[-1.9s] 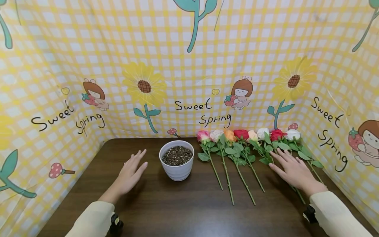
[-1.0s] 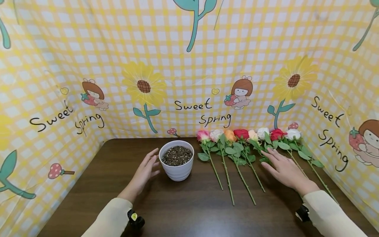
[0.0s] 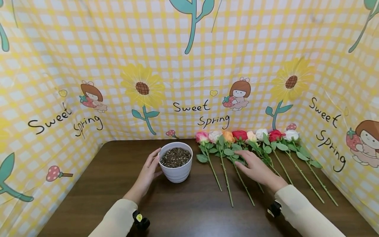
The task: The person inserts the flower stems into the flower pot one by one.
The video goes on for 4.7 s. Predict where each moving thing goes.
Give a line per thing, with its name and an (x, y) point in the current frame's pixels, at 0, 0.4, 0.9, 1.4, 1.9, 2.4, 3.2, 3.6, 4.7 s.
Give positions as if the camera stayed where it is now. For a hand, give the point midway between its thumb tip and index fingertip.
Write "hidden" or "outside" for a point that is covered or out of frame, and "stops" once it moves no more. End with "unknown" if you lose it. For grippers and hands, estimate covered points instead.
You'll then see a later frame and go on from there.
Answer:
pink rose: (207, 153) (207, 153) (207, 153) (207, 153) (206, 152) (207, 151) (204, 141) (201, 136) (191, 111)
right hand: (227, 156) (215, 157) (207, 160) (204, 164) (203, 167) (204, 166) (203, 158) (201, 153) (188, 135)

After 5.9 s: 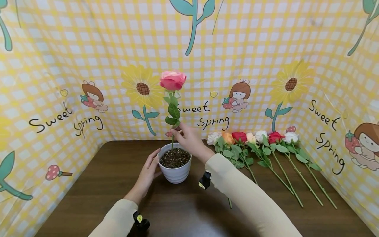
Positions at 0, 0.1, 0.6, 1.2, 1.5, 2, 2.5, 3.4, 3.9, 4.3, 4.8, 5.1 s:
pink rose: (174, 109) (173, 110) (167, 114) (166, 116) (166, 118) stops
right hand: (165, 131) (164, 131) (162, 135) (161, 138) (161, 141) (162, 143) (163, 144) stops

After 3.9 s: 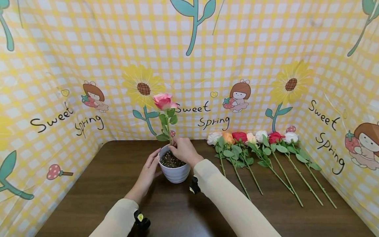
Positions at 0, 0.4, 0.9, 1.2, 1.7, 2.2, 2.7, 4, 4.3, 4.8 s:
right hand: (165, 146) (165, 147) (165, 147) (164, 146) (163, 144) (164, 143) (173, 143) (213, 162) (217, 170) (216, 175)

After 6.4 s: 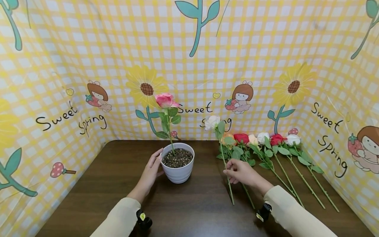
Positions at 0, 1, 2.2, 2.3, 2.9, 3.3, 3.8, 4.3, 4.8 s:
pale pink-white rose: (220, 144) (216, 121) (197, 95) (195, 93) (193, 97) (186, 102) (182, 103) (181, 106) (179, 106)
right hand: (218, 169) (210, 151) (190, 132) (188, 130) (179, 130) (175, 132) (174, 132) stops

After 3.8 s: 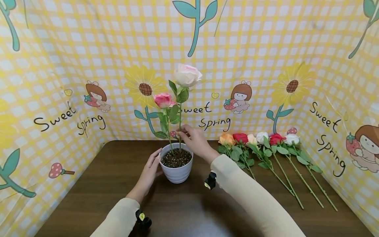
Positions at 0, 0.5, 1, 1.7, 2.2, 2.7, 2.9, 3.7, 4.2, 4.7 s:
pale pink-white rose: (181, 103) (180, 106) (178, 106) (178, 109) (180, 110) (177, 113) (178, 113) (177, 112) (183, 113) (175, 112)
right hand: (172, 132) (172, 134) (171, 135) (173, 140) (174, 141) (172, 143) stops

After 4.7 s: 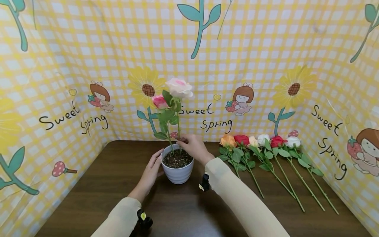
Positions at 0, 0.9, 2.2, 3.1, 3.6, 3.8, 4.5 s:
right hand: (172, 143) (173, 139) (205, 153) (229, 173) (230, 178) (231, 180) (230, 177)

